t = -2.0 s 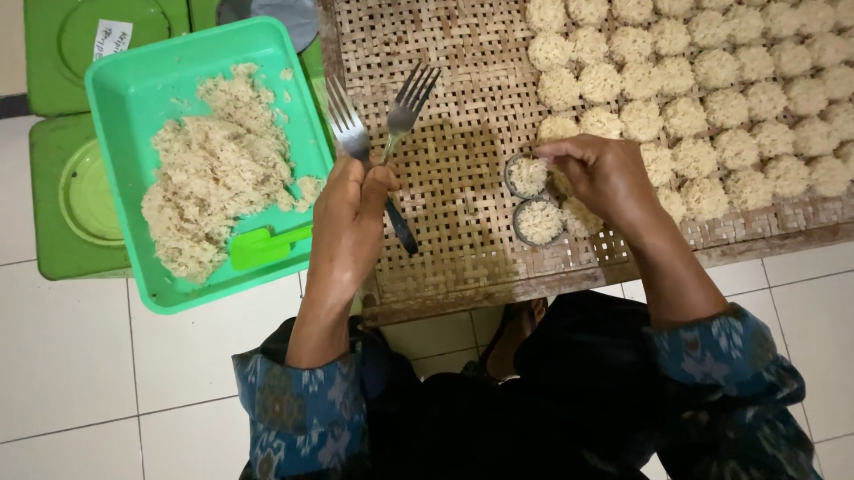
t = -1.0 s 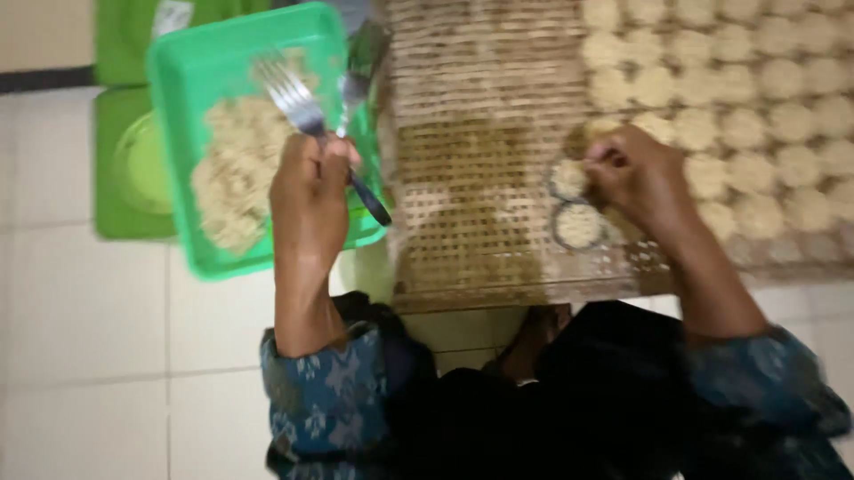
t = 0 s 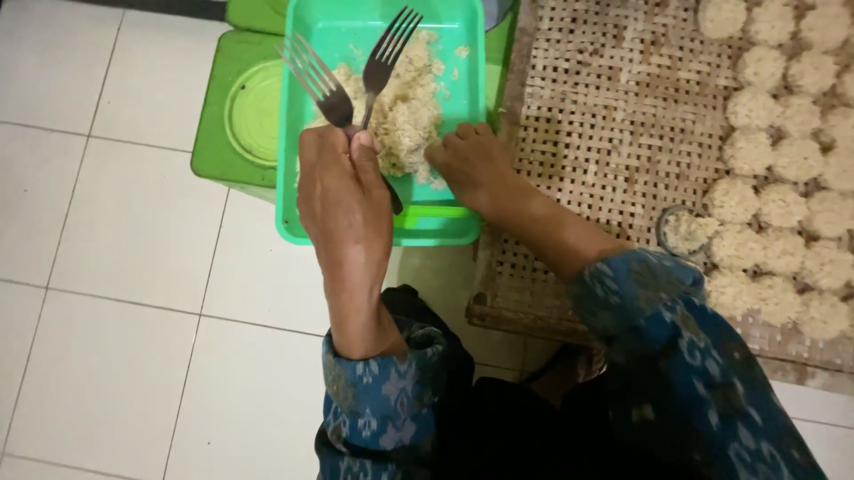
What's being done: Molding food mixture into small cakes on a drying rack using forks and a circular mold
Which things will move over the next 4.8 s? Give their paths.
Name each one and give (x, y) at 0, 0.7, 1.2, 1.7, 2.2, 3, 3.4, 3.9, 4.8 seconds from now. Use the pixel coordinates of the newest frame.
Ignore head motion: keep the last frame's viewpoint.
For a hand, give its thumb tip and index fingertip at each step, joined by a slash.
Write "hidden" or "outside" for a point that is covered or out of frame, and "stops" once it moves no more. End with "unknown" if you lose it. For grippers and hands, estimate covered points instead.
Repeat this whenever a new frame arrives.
large dark-handled fork: (350, 128) (373, 143) (403, 141) (475, 159) (609, 219) (834, 257) outside outside hidden
small silver fork: (367, 109) (395, 121) (428, 122) (498, 142) (637, 195) (628, 213) (654, 239) (658, 233) (662, 246)
small clump of rice mixture: (438, 173) (440, 171) (469, 166) (717, 238) (719, 238) (719, 238) hidden hidden hidden
left hand: (361, 132)/(372, 151) (386, 147)/(397, 164) (416, 149)/(423, 166) (487, 163)/(485, 184) (634, 214)/(607, 237) (612, 222)/(617, 214) (634, 249)/(637, 233) (635, 242)/(640, 231) (645, 244)/(648, 239)
right hand: (450, 162)/(446, 162) (451, 156)/(447, 162) (466, 163)/(458, 153) (716, 242)/(704, 229) (732, 225)/(724, 217) outside outside outside (633, 451)/(626, 438)

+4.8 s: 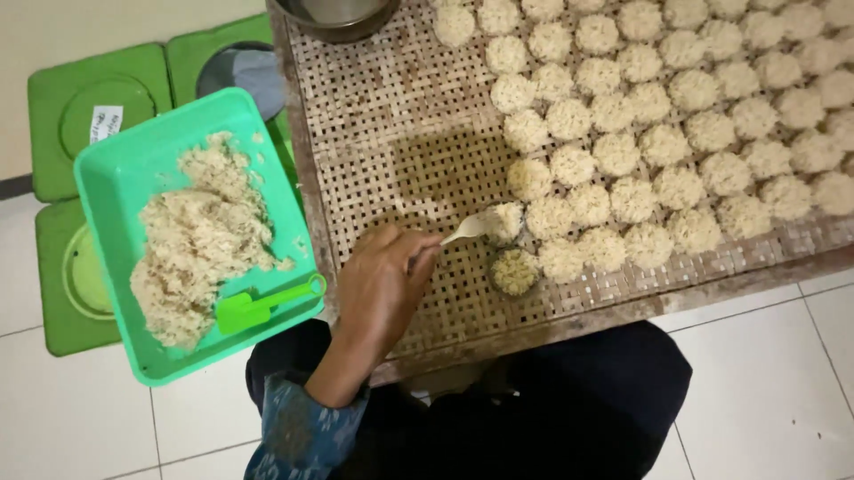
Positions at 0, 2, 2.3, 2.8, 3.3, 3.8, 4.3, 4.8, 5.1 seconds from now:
large dark-handled fork: hidden (778, 318) (631, 279) (565, 267) (581, 295) (602, 313) (566, 235) (563, 240) (555, 237)
small silver fork: (450, 239) (456, 244) (454, 254) (449, 262) (451, 284) (456, 305) (453, 251) (453, 241) (458, 234)
left hand: (434, 243)/(437, 237) (445, 259)/(442, 251) (438, 274)/(442, 257) (436, 269)/(437, 261) (435, 297)/(440, 285) (439, 318)/(437, 308) (442, 261)/(442, 255) (441, 250)/(441, 245) (445, 240)/(448, 237)
right hand: (566, 411)/(558, 400) (853, 345)/(825, 331) (648, 288)/(664, 280) (566, 275)/(565, 271) (588, 313)/(591, 301) (608, 320)/(604, 315) (572, 239)/(566, 233) (576, 243)/(568, 238) (564, 238)/(556, 235)

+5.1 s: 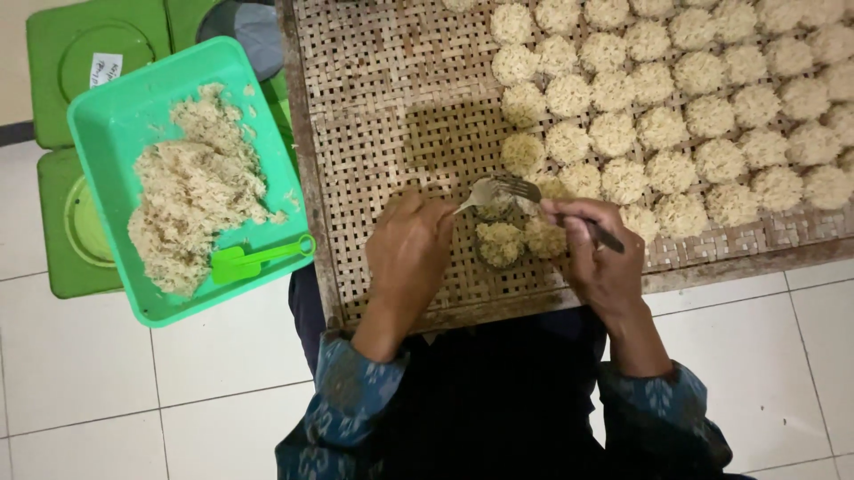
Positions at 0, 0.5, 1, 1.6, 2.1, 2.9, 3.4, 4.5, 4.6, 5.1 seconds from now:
large dark-handled fork: (560, 212) (559, 200) (556, 199) (570, 191) (555, 211) (554, 223) (563, 217) (563, 196) (552, 197) (551, 198)
small silver fork: (460, 208) (451, 216) (451, 199) (451, 200) (458, 216) (441, 227) (448, 228) (447, 210) (447, 210) (438, 217)
left hand: (447, 214)/(450, 211) (436, 225)/(440, 219) (436, 206)/(439, 205) (441, 203)/(442, 202) (443, 223)/(444, 216) (426, 238)/(428, 232) (437, 237)/(437, 230) (433, 212)/(438, 209) (435, 217)/(436, 210) (423, 225)/(427, 224)
right hand: (570, 213)/(562, 210) (571, 200)/(560, 201) (565, 201)/(550, 199) (581, 191)/(566, 186) (564, 208)/(553, 207) (559, 220)/(548, 218) (570, 218)/(558, 214) (564, 203)/(552, 194) (555, 202)/(543, 196) (554, 199)/(544, 197)

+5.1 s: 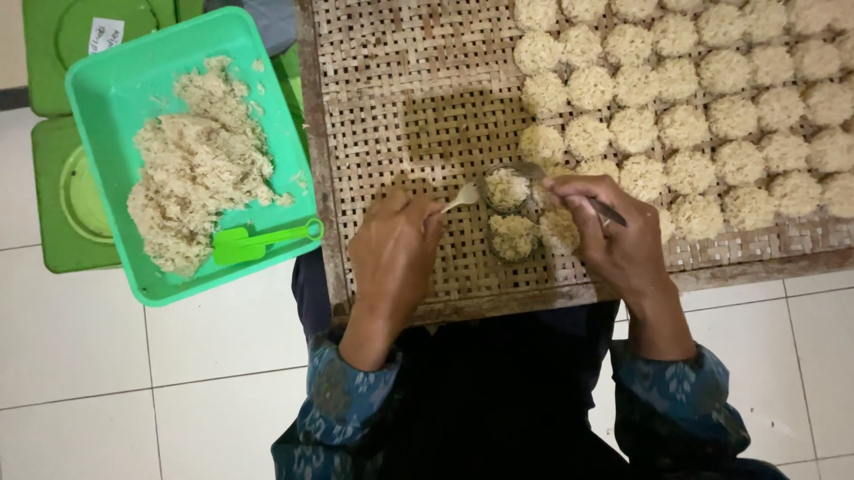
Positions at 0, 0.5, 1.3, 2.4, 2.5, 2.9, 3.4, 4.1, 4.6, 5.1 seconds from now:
large dark-handled fork: (566, 191) (626, 218) (583, 252) (606, 273) (593, 271) (604, 265) (608, 255) (604, 256) (602, 265) (576, 256)
small silver fork: (448, 207) (444, 221) (480, 265) (480, 258) (479, 262) (476, 252) (478, 257) (488, 239) (476, 260) (469, 263)
left hand: (432, 214)/(436, 214) (423, 233)/(423, 226) (470, 273)/(468, 263) (469, 266)/(468, 262) (470, 270)/(467, 268) (459, 266)/(456, 258) (464, 265)/(462, 259) (472, 246)/(474, 238) (459, 268)/(461, 261) (453, 274)/(454, 270)
right hand: (569, 192)/(558, 190) (634, 214)/(627, 209) (590, 251)/(572, 247) (610, 277)/(597, 274) (600, 272)/(581, 266) (602, 273)/(595, 263) (607, 258)/(605, 249) (619, 255)/(606, 253) (618, 262)/(597, 253) (573, 253)/(561, 250)

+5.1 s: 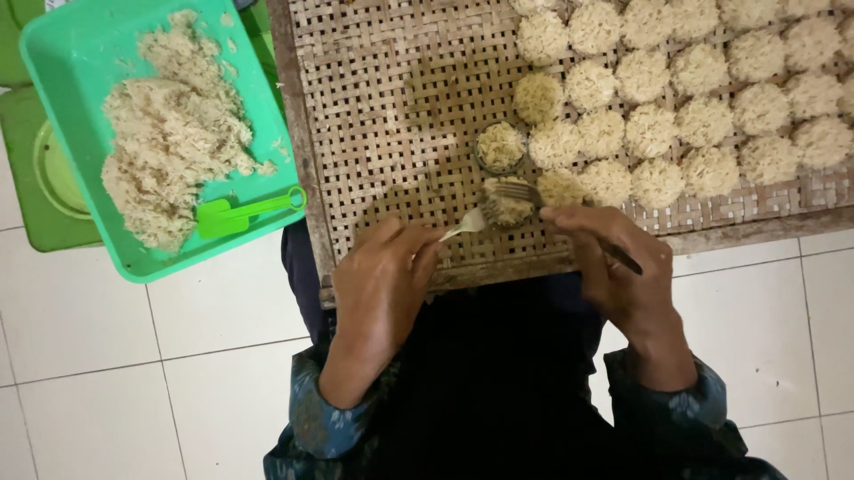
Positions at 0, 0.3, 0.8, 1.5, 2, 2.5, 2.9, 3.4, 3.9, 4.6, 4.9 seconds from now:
large dark-handled fork: (568, 221) (571, 216) (557, 209) (602, 225) (607, 236) (595, 220) (597, 214) (595, 210) (618, 226) (609, 241) (593, 237)
small silver fork: (452, 232) (442, 209) (442, 213) (449, 215) (458, 229) (465, 224) (462, 210) (459, 214) (455, 224) (479, 235) (461, 230)
left hand: (436, 245)/(437, 241) (425, 220)/(426, 216) (422, 225)/(427, 219) (429, 229)/(430, 220) (440, 241)/(438, 235) (451, 236)/(451, 227) (445, 214)/(445, 214) (444, 225)/(442, 219) (438, 236)/(437, 225) (466, 244)/(462, 240) (447, 242)/(446, 231)
right hand: (566, 219)/(553, 215) (571, 215)/(551, 214) (558, 211)/(540, 213) (610, 231)/(604, 226) (617, 241)/(608, 237) (601, 227)/(591, 220) (600, 220)/(594, 212) (596, 217)/(588, 210) (625, 233)/(618, 225) (614, 249)/(606, 241) (585, 248)/(583, 241)

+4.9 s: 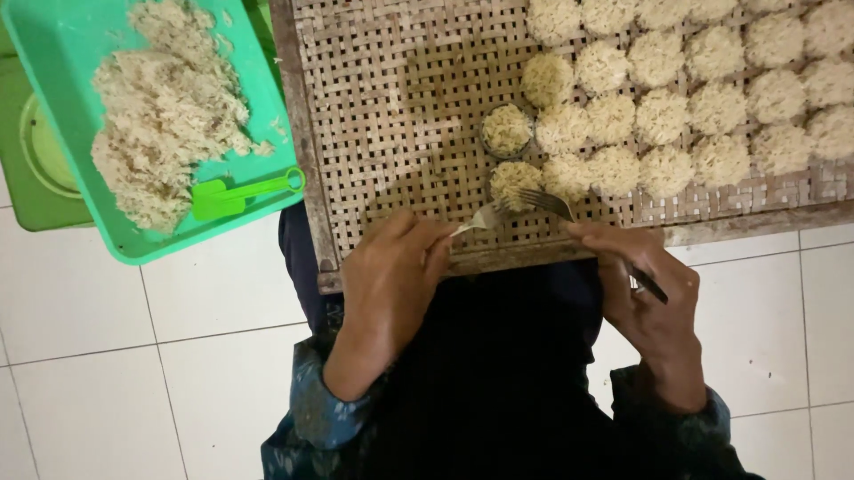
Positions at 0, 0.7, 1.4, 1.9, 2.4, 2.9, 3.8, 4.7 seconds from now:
large dark-handled fork: (596, 239) (606, 242) (600, 250) (583, 250) (576, 205) (572, 212) (581, 202) (190, 168)
small silver fork: (463, 228) (447, 233) (461, 232) (454, 233) (441, 229) (441, 210) (364, 222) (190, 234)
left hand: (448, 240)/(447, 229) (431, 245)/(430, 234) (446, 242)/(444, 237) (436, 239)/(440, 230) (423, 245)/(425, 231) (425, 226)/(425, 213) (352, 242)/(350, 223) (185, 257)/(194, 246)
right hand: (587, 249)/(587, 242) (609, 251)/(604, 243) (602, 259)/(598, 252) (579, 248)/(567, 246) (579, 218)/(571, 212) (576, 225)/(567, 218) (608, 223)/(604, 180) (164, 169)/(178, 177)

